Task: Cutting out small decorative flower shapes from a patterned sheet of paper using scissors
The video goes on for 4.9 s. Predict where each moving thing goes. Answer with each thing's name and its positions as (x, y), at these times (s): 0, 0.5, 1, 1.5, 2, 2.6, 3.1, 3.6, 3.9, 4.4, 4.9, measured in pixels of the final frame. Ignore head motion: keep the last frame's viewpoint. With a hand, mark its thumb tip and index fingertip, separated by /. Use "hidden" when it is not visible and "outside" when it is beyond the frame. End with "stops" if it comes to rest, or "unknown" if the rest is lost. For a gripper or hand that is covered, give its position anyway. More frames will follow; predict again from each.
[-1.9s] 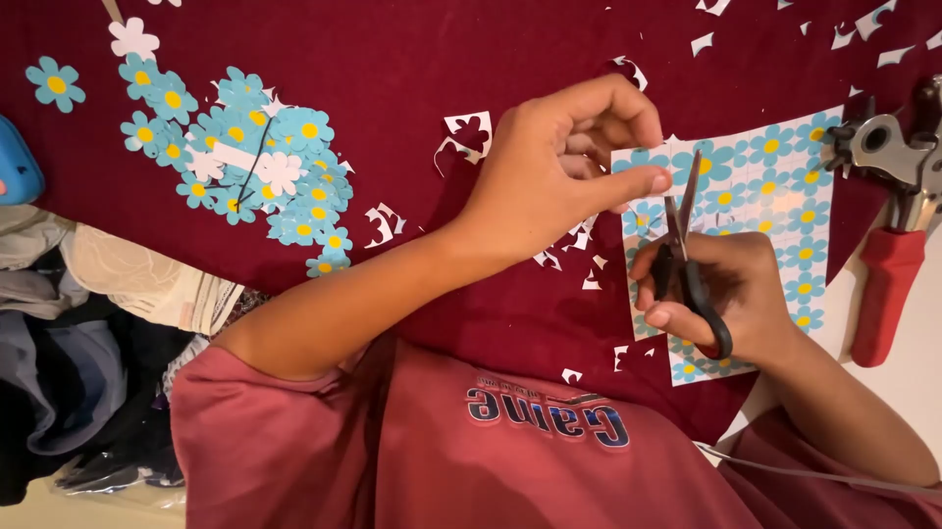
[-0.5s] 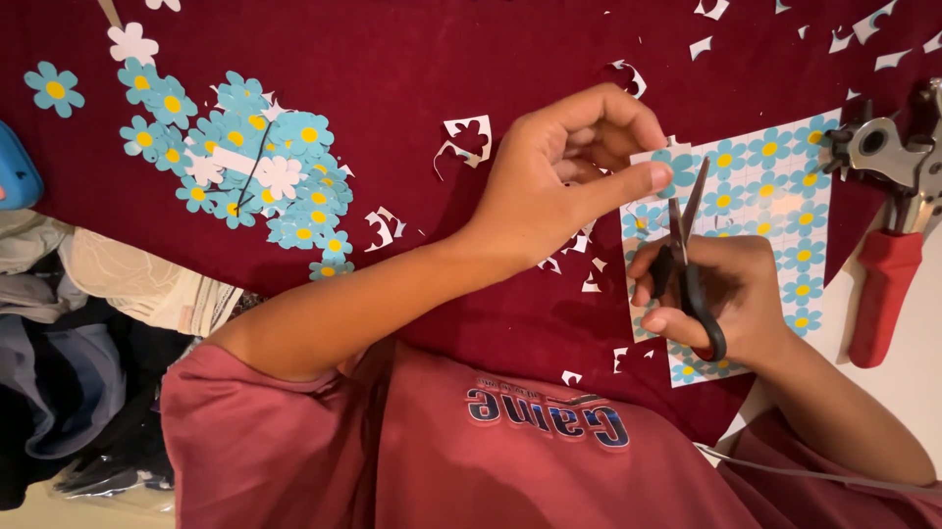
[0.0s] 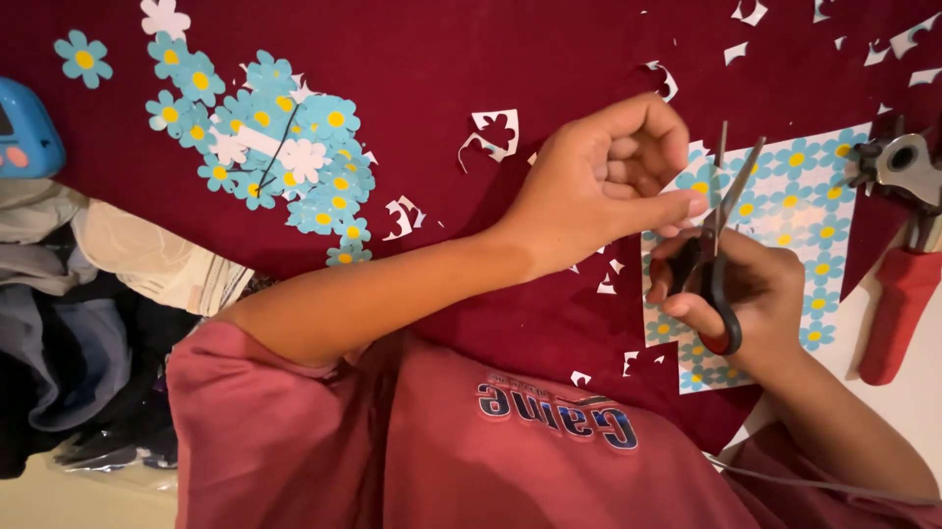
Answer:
black-handled scissors: (711, 247) (712, 246) (711, 251) (711, 254) (703, 255) (716, 261) (719, 256) (713, 266) (720, 264) (712, 259) (719, 266)
small blue paper flower piece: (696, 188) (697, 191) (704, 200) (703, 194) (692, 193) (704, 213) (711, 220) (712, 231) (728, 231) (722, 221) (721, 235)
left hand: (708, 210)/(670, 175) (709, 212)/(690, 163) (710, 218)/(697, 173) (709, 213)/(695, 156) (708, 197)/(676, 140) (713, 229)/(682, 172) (721, 216)/(684, 205) (719, 231)/(689, 219) (719, 242)/(692, 228) (715, 233)/(683, 220) (714, 242)/(688, 224)
right hand: (663, 305)/(662, 249) (656, 298)/(659, 257) (663, 310)/(668, 284) (669, 310)/(675, 285) (661, 313)/(674, 292) (685, 337)/(668, 294) (686, 316)/(665, 279) (688, 337)/(667, 271) (691, 333)/(672, 291) (664, 311)/(666, 294) (683, 326)/(670, 292)

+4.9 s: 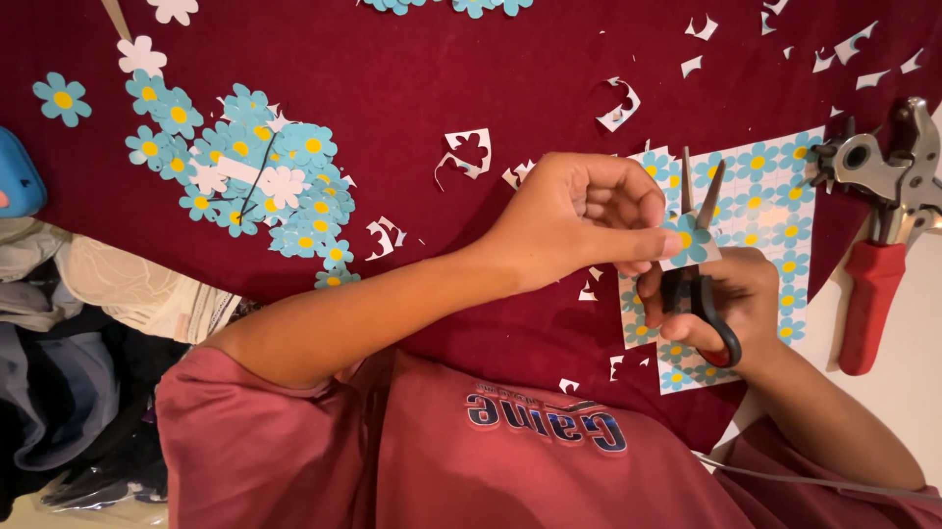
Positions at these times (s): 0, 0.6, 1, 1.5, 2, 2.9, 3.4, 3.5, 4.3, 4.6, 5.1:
small blue paper flower piece: (686, 240) (671, 224) (663, 204) (670, 211) (668, 212) (661, 204) (663, 203) (664, 202) (675, 197) (668, 202) (663, 195)
left hand: (679, 247)/(654, 230) (672, 214)/(659, 200) (662, 192)/(647, 184) (665, 208)/(668, 200) (672, 206)/(658, 198) (665, 189)/(629, 160) (666, 197)/(638, 185) (666, 193)/(639, 187) (670, 187)/(662, 180) (673, 194)/(663, 186) (666, 193)/(645, 179)
right hand: (660, 329)/(648, 296) (662, 319)/(650, 292) (650, 307)/(656, 296) (663, 342)/(641, 298) (656, 348)/(640, 302) (643, 324)/(642, 299) (645, 316)/(644, 301) (643, 317)/(645, 300) (661, 347)/(637, 299) (654, 339)/(647, 311) (650, 332)/(652, 307)

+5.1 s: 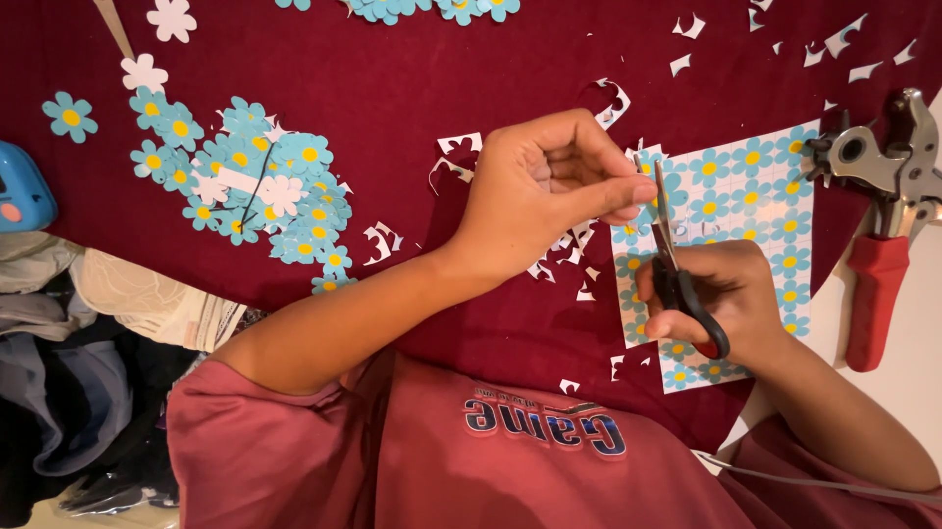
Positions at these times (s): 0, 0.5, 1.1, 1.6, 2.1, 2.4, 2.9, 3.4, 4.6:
black-handled scissors: (668, 260) (688, 256) (685, 252) (680, 252) (685, 254) (685, 255) (678, 257) (670, 257) (681, 255)
small blue paper flower piece: (648, 195) (665, 203) (666, 213) (667, 220) (665, 223) (658, 215) (654, 197) (647, 194) (674, 217)
left hand: (651, 194)/(630, 180) (661, 214)/(654, 177) (669, 228)/(643, 195) (672, 238)/(634, 211) (667, 243)/(636, 212) (662, 222)/(650, 188) (654, 201)/(635, 163) (649, 188)/(602, 157) (671, 232)/(644, 200)
right hand: (643, 332)/(647, 307) (668, 334)/(638, 287) (655, 323)/(641, 284) (645, 312)/(637, 282) (652, 321)/(644, 291) (650, 322)/(646, 291) (647, 323)/(646, 296) (639, 322)/(647, 304) (653, 320)/(639, 290)

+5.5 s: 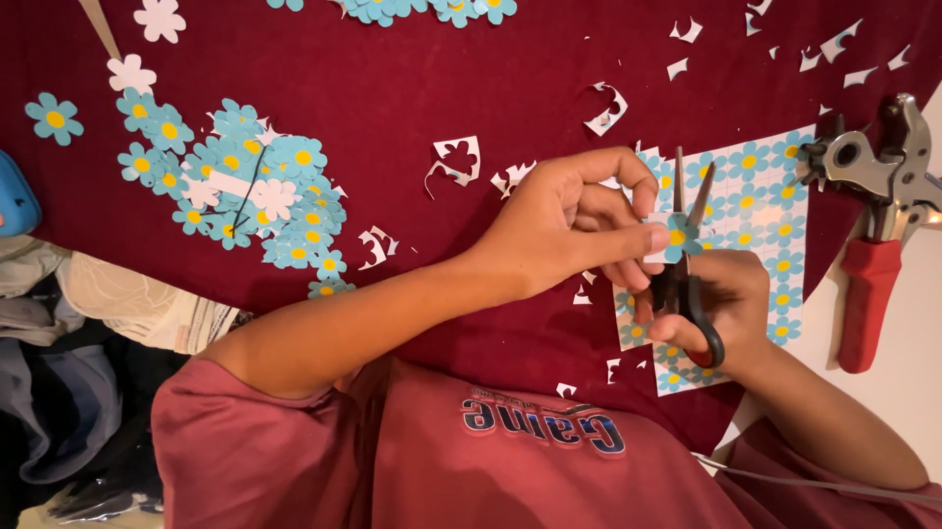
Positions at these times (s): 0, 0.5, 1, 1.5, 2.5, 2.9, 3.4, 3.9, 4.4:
small blue paper flower piece: (676, 237) (664, 223) (655, 225) (651, 212) (663, 208) (658, 206) (647, 204) (650, 212) (667, 223)
left hand: (668, 243)/(641, 221) (655, 224)/(651, 197) (640, 219)/(656, 201) (651, 206)/(647, 177) (658, 220)/(635, 177) (653, 218)/(627, 183) (656, 205)/(616, 160) (658, 214)/(621, 169) (663, 232)/(648, 192)
right hand: (649, 334)/(641, 292) (645, 315)/(645, 292) (643, 320)/(642, 294) (642, 320)/(643, 296) (649, 338)/(640, 302) (638, 333)/(640, 306) (633, 331)/(644, 310) (638, 341)/(639, 309) (651, 334)/(635, 294)

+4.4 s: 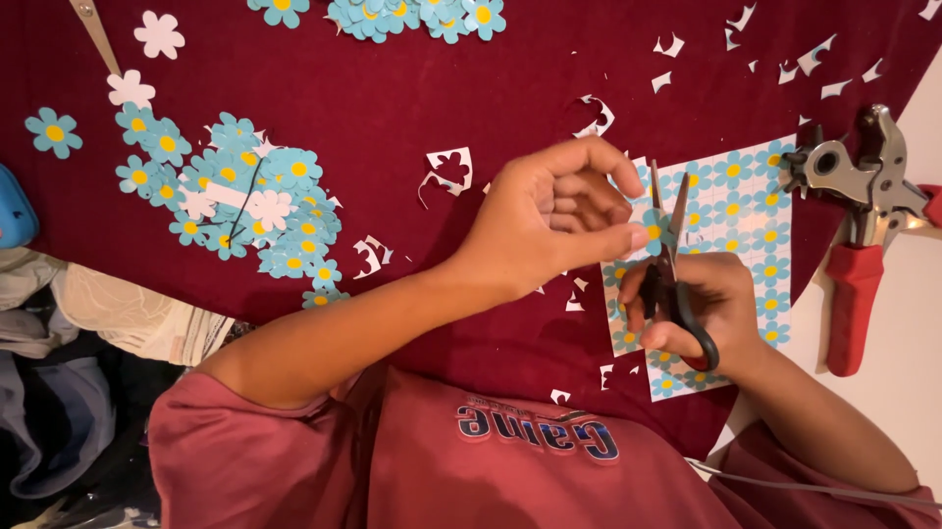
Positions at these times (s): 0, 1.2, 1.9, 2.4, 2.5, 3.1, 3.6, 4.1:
small blue paper flower piece: (652, 232) (667, 246) (649, 236) (643, 230) (643, 226) (638, 214) (634, 212) (640, 203)
left hand: (649, 241)/(633, 202) (653, 261)/(624, 253) (640, 231)/(626, 224) (648, 238)/(635, 189) (648, 239)/(623, 195) (641, 213)/(631, 205) (637, 220)/(630, 201) (638, 213)/(602, 175)
right hand: (640, 341)/(626, 301) (649, 345)/(642, 311) (642, 333)/(631, 299) (642, 327)/(631, 299) (641, 324)/(633, 299) (637, 348)/(626, 301) (630, 332)/(627, 301) (636, 330)/(633, 305)

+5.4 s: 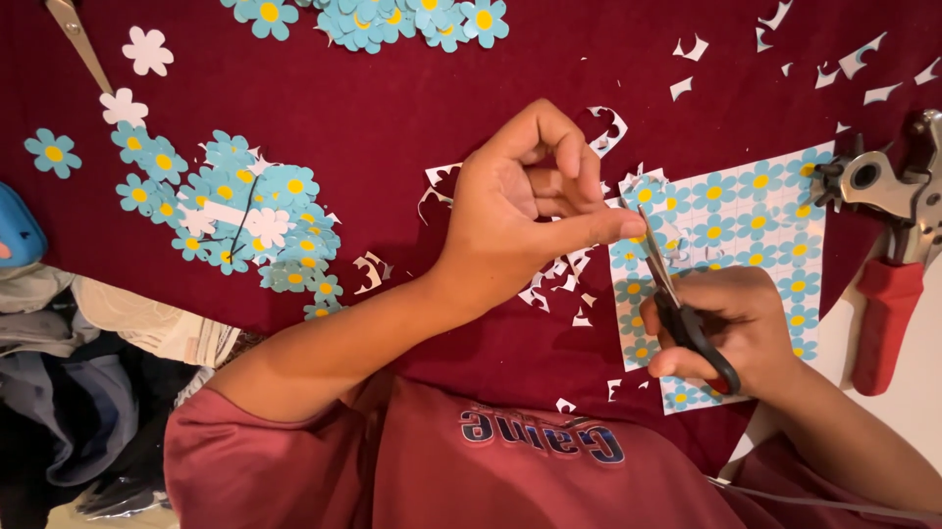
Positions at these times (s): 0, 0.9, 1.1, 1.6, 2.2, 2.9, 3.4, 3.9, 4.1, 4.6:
small blue paper flower piece: (639, 225) (641, 219) (644, 232) (641, 238) (641, 229) (648, 240) (648, 246) (648, 243) (646, 239) (643, 249)
left hand: (643, 228)/(570, 182) (637, 225)/(584, 189) (646, 240)/(575, 204) (645, 241)/(577, 211) (644, 230)/(568, 199) (657, 267)/(648, 226) (660, 269)/(637, 240) (657, 266)/(645, 234) (654, 256)/(642, 228) (650, 263)/(638, 240)
right hand: (649, 371)/(656, 342) (655, 381)/(638, 330) (647, 377)/(639, 329) (646, 373)/(645, 331) (645, 360)/(653, 336) (658, 363)/(638, 303) (644, 360)/(636, 307) (645, 357)/(643, 324) (647, 354)/(645, 321) (641, 367)/(637, 313)

